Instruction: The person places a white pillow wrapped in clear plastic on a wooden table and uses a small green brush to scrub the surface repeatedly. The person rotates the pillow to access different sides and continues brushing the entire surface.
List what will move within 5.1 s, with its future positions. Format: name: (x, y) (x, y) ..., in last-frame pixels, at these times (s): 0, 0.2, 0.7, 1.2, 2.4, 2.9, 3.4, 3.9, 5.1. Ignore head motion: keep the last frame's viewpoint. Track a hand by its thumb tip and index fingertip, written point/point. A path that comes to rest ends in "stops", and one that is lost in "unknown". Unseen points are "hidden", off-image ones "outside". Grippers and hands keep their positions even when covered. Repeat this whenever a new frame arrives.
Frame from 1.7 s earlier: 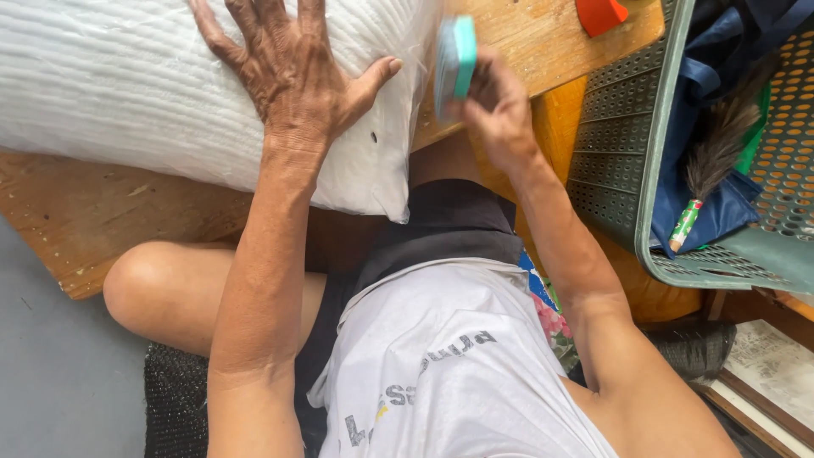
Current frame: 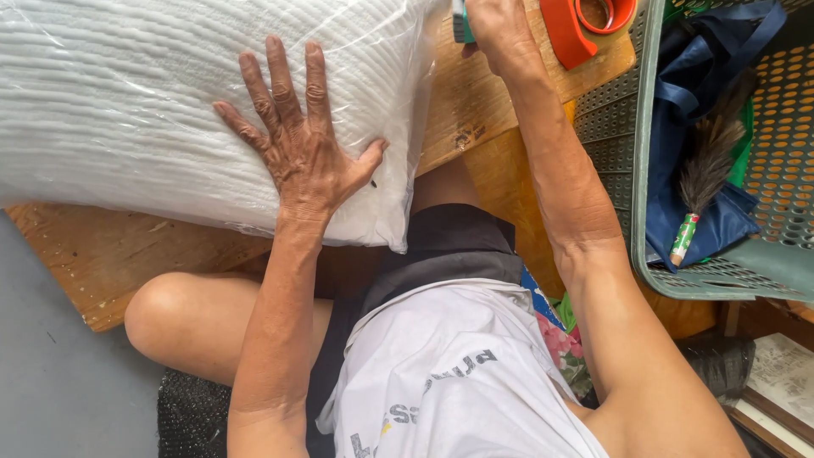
white pillow in clear plastic: (197, 83) (203, 88) (222, 107) (192, 106) (174, 120) (197, 135) (189, 122) (186, 126) (179, 134)
small green scrub brush: (462, 18) (442, 64) (443, 244) (437, 108) (455, 57) (452, 56) (284, 256) (298, 113) outside
left hand: (385, 144)/(312, 46) (386, 145)/(311, 45) (130, 16)/(36, 27) unknown
right hand: outside (437, 54)/(429, 62) (443, 245)/(426, 235) (433, 110)/(433, 96) (434, 77)/(466, 48) (426, 78)/(455, 50) (300, 245)/(284, 223) (312, 140)/(318, 90) outside

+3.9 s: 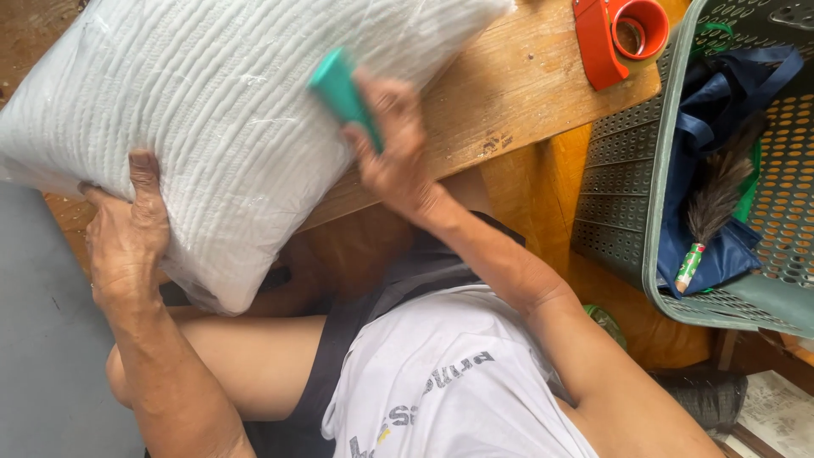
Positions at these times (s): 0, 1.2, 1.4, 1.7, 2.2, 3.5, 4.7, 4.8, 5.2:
white pillow in clear plastic: (229, 102) (222, 109) (212, 115) (218, 101) (236, 95) (230, 101) (233, 85) stops
small green scrub brush: (346, 99) outside (239, 91) (268, 139) (278, 234) (355, 161) hidden hidden (200, 169)
right hand: (355, 127)/(368, 79) outside (260, 120)/(261, 67) (296, 159)/(292, 116) (300, 234)/(292, 199) (339, 181)/(359, 150) outside outside (219, 190)/(201, 147)

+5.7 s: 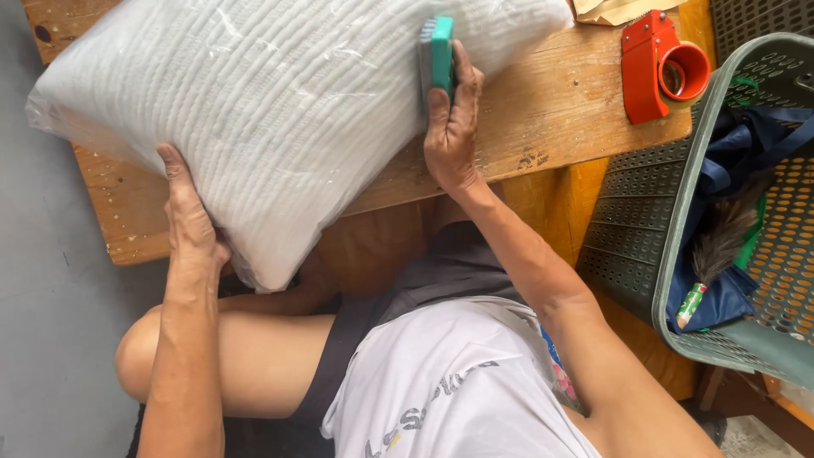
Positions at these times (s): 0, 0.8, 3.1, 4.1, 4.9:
white pillow in clear plastic: (286, 83) (287, 62) (278, 115) (316, 101) (323, 129)
small green scrub brush: (438, 61) (382, 189) (242, 73) (342, 235) (358, 261)
left hand: (157, 147)/(186, 148) (229, 101)/(252, 124) (188, 224)/(260, 162) (244, 178)/(253, 183) (294, 200)/(310, 208)
right hand: (439, 89)/(459, 46) (391, 194)/(394, 158) (268, 107)/(244, 71) (368, 225)/(348, 221) (371, 274)/(350, 241)

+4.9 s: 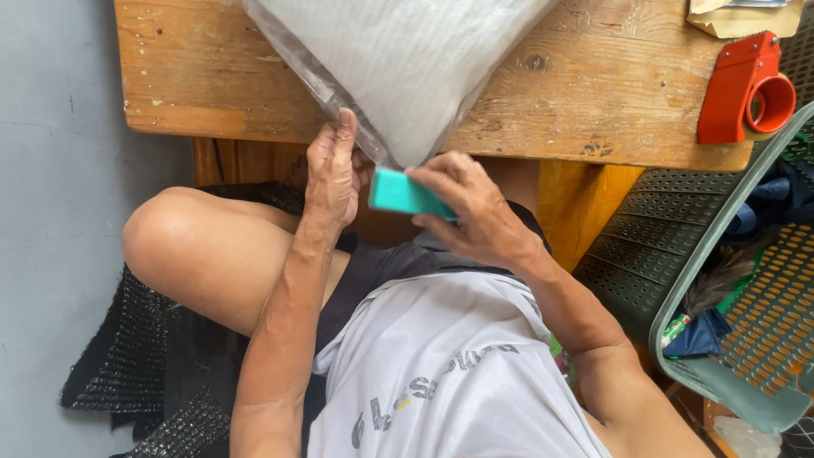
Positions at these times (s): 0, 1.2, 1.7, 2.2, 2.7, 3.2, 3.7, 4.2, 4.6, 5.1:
white pillow in clear plastic: (407, 45) (412, 28) (408, 18) (455, 21) (448, 24) (419, 31) (409, 27) outside outside outside
small green scrub brush: (410, 195) (464, 165) (388, 125) (226, 13) (268, 73) (490, 221) (445, 114) (481, 74) (524, 48) (527, 53)
left hand: (352, 113)/(362, 129) (453, 155)/(457, 161) (332, 94)/(337, 107) (225, 56)/(239, 55) (223, 67)/(243, 47) (212, 65)/(226, 49) (360, 86)/(356, 80) (305, 68)/(308, 63) (287, 60)/(293, 61) outside
right hand: (416, 213)/(409, 171) (447, 193)/(483, 152) (400, 138)/(390, 105) (244, 37)/outside (292, 60)/(261, 54) (491, 197)/(500, 199) (460, 136)/(439, 100) (480, 99)/(502, 45) (510, 77)/(537, 40) (510, 70)/(534, 37)

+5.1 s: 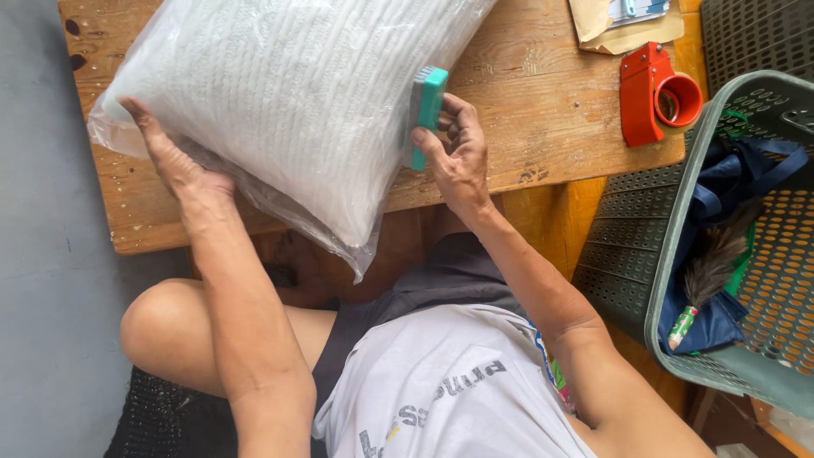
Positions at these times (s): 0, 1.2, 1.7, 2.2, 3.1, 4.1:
white pillow in clear plastic: (299, 76) (244, 76) (307, 48) (383, 101) (339, 65) (323, 77)
small green scrub brush: (425, 114) hidden (191, 212) outside (524, 15) (463, 106)
left hand: (137, 99)/(154, 88) (203, 153)/(134, 129) (199, 163)/(136, 140) (288, 261)/(243, 233) (300, 162)/(262, 147) (298, 162)/(306, 159)
right hand: (413, 132)/(429, 100) outside (227, 208)/(175, 192) outside (512, 17)/(541, 8) (455, 132)/(470, 98)

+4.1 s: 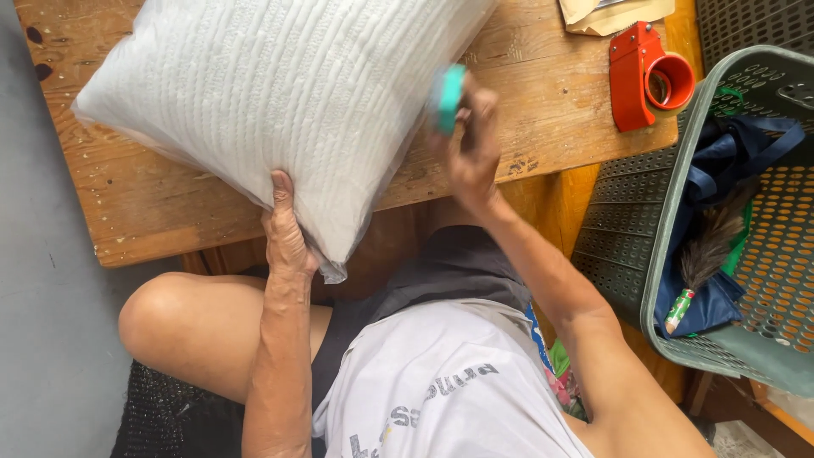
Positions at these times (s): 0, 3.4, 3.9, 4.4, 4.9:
white pillow in clear plastic: (299, 76) (298, 92) (314, 77) (338, 75) (318, 103)
small green scrub brush: (446, 99) hidden (287, 230) (188, 173) (371, 298)
left hand: (277, 168)/(289, 161) (207, 213)/(230, 171) (202, 240)/(244, 172) (225, 172)/(223, 183) (181, 185)/(213, 176)
right hand: (440, 127)/(453, 91) (263, 3)/outside (314, 225)/(289, 226) (206, 148)/(207, 157) (395, 290)/(376, 276)

